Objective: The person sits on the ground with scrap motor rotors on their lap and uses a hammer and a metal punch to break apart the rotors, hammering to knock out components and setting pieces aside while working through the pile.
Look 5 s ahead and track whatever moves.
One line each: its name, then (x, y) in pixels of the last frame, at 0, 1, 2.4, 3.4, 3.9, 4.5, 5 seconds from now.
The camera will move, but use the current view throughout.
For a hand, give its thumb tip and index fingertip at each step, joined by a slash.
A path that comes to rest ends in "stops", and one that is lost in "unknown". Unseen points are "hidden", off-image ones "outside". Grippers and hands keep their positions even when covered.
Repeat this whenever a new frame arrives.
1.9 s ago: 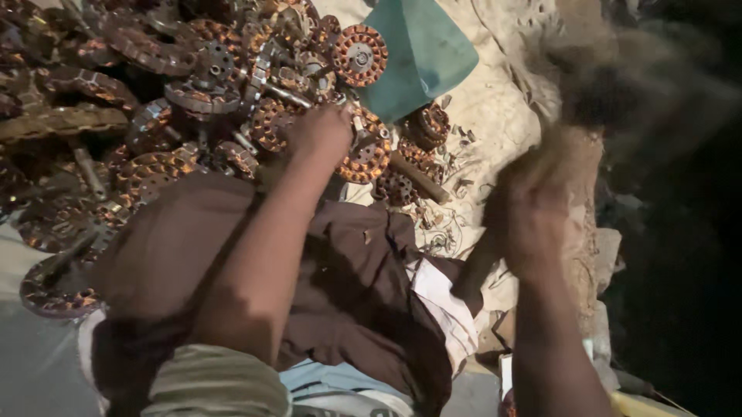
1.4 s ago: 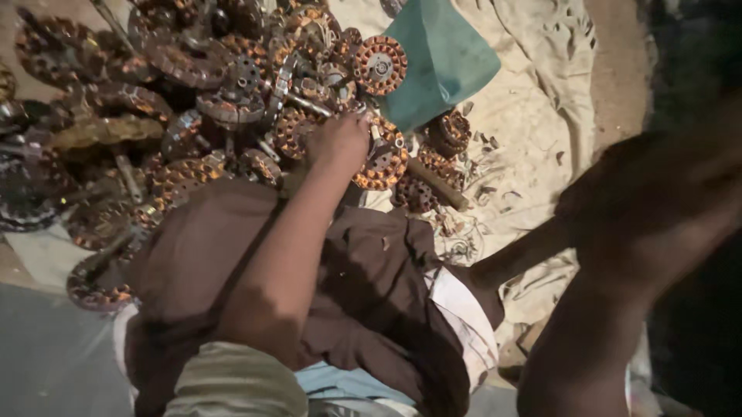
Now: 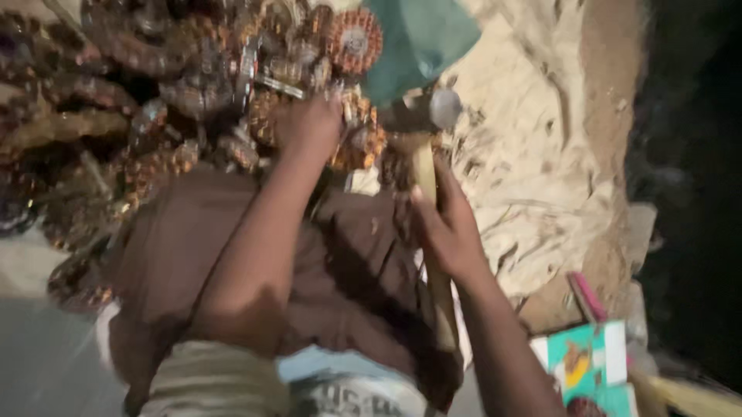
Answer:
sledge hammer with long pale wooden handle: (425, 185) (525, 168) (421, 173) (484, 168) (436, 181) (408, 254) (377, 239)
copper-wound rotor with dark hub: (354, 137) (354, 133) (356, 124) (356, 126) (354, 128) (374, 167) (373, 157)
metal punch rod: hidden hidden hidden hidden hidden (384, 179) (381, 152)
left hand: (336, 97)/(323, 108) (337, 95)/(321, 108) (335, 92)/(326, 101) (336, 95)/(328, 112) (332, 95)/(324, 107) (377, 155)/(360, 149) (347, 132)/(346, 136)
right hand: (416, 184)/(424, 147) (471, 177)/(525, 133) (414, 167)/(428, 147) (448, 181)/(487, 139) (417, 192)/(437, 153) (411, 237)/(410, 230) (391, 211)/(408, 188)

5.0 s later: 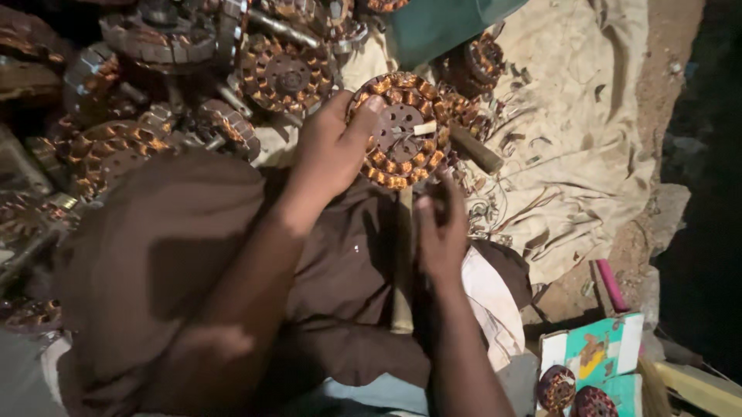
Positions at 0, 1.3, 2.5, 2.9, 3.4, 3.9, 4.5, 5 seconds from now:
copper-wound rotor with dark hub: (399, 130) (403, 154) (486, 95) (471, 79) stops
short grey steel pipe: hidden (296, 172) hidden hidden (353, 173) (338, 165) (373, 196) (320, 152)
metal punch rod: (417, 130) hidden hidden (339, 178) hidden hidden hidden hidden
left hand: (376, 103)/(372, 105) (395, 137)/(387, 136) (372, 135)/(362, 135) (306, 170)/(299, 165) (354, 195)/(356, 157) (315, 139)/(347, 118) (362, 201)/(399, 170) (356, 175)/(316, 113)
right hand: (420, 203)/(442, 174) (431, 182)/(420, 166) (464, 197)/(451, 166) (371, 182)/(371, 170) (357, 194)/(349, 171) (342, 186)/(345, 171) (394, 162)/(359, 164) (366, 182)/(350, 172)

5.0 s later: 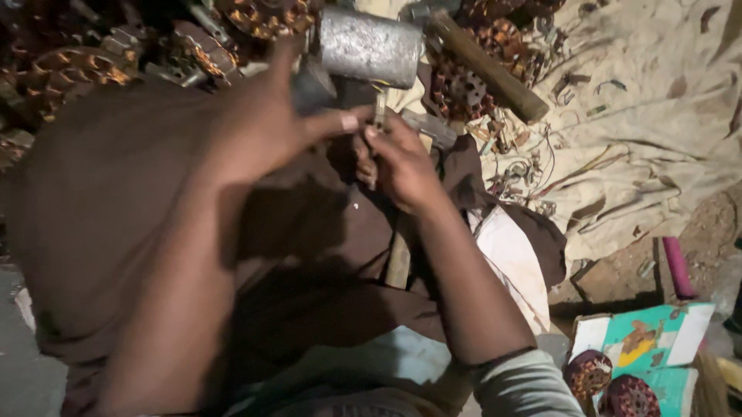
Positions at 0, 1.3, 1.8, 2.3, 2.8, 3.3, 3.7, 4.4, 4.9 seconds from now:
short grey steel pipe: (311, 88) (365, 118) stops
steel shaft with holes: (380, 118) (407, 141) (375, 106) (314, 41) (323, 49) (321, 56) (334, 124) (401, 126) (327, 106)
metal punch rod: hidden hidden hidden hidden (333, 119) (378, 115) (401, 111) (458, 142) (436, 64)
left hand: (356, 118)/(308, 37) (358, 101)/(343, 81) (360, 68)/(361, 65) outside/(287, 3) (306, 13)/outside (309, 29)/(304, 20) (348, 59)/(346, 68) (407, 142)/(408, 133) (326, 33)/(336, 41)
right hand: (372, 129)/(356, 116) (427, 141)/(386, 124) (401, 139)/(392, 123) (333, 134)/(337, 116) (347, 128)/(342, 128) (391, 158)/(392, 143) (393, 163)/(394, 144) (460, 147)/(476, 129) (418, 63)/(429, 44)

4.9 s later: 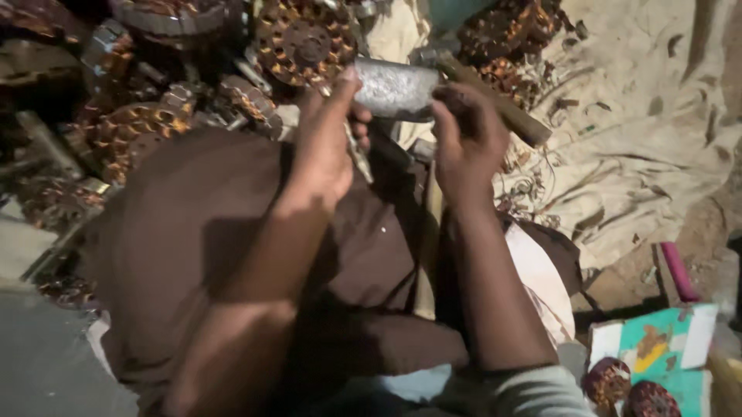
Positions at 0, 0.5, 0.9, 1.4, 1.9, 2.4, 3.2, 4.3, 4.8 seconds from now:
copper-wound rotor with silver hub and shaft: (305, 44) (305, 44) (305, 44) (305, 44) (305, 44) (305, 44) (354, 42) (440, 210) (520, 137)
short grey steel pipe: (394, 152) (394, 152) (394, 152) (385, 147) (468, 146) (281, 76) (256, 36) (387, 94) (412, 109)
steel shaft with holes: (351, 141) (419, 202) (479, 150) (488, 160) hidden hidden hidden hidden hidden
left hand: (354, 81)/(360, 86) (420, 130)/(412, 97) (299, 56)/(308, 47) (295, 41)/(303, 42) (228, 32)/(245, 31) (312, 69)/(312, 68) (342, 51)/(302, 28) (396, 111)/(381, 59) (403, 131)/(402, 82)
right hand: (434, 102)/(445, 86) (445, 173)/(424, 166) (479, 175)/(488, 162) (391, 159)/(396, 146) (427, 164)/(422, 151) (381, 73)/(386, 46) (349, 51)/(365, 17) (474, 205)/(465, 215) (523, 185)/(549, 155)

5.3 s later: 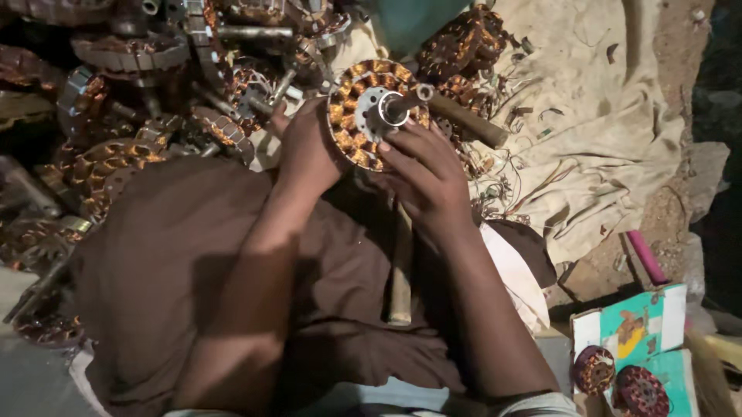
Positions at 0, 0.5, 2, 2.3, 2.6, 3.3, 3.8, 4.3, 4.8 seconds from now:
sledge hammer with long pale wooden handle: (402, 237) (402, 237) (402, 237) (402, 237) (402, 237) (397, 236) (491, 235) (539, 241) (557, 243)
copper-wound rotor with silver hub and shaft: (378, 115) (380, 132) (383, 138) (387, 149) (378, 122) (376, 126) (370, 121) (375, 124) (379, 121)
left hand: (366, 136)/(362, 110) (359, 147)/(350, 98) (367, 145)/(366, 120) (375, 152)/(373, 108) (364, 144)/(357, 122) (361, 91)/(343, 70) (356, 70)/(334, 78) (361, 66)/(338, 73) (365, 67)/(343, 75)
right hand: (384, 178)/(385, 149) (443, 181)/(464, 148) (389, 193)/(390, 162) (416, 183)/(436, 151) (419, 129)/(434, 99) (381, 204)/(409, 177) (490, 190)/(478, 172) (482, 162)/(519, 90) (519, 152)/(579, 63)

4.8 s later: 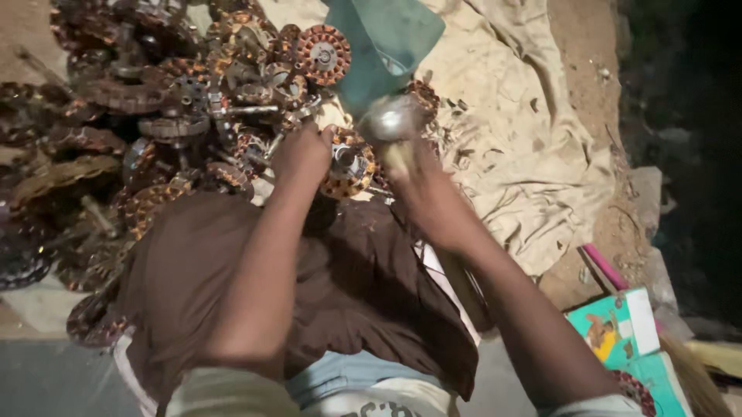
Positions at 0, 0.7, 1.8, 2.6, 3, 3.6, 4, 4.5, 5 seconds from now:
sledge hammer with long pale wooden handle: (423, 197) (445, 195) (430, 196) (558, 185) (443, 216) (422, 202) (557, 176) (570, 166) (611, 186)
right hand: (416, 160)/(438, 107) (433, 162)/(439, 121) (417, 176)/(428, 132) (542, 149)/(547, 130) (421, 178)/(418, 162) (405, 171)/(411, 150) (490, 167)/(490, 137) (521, 153)/(529, 148) (566, 175)/(562, 143)

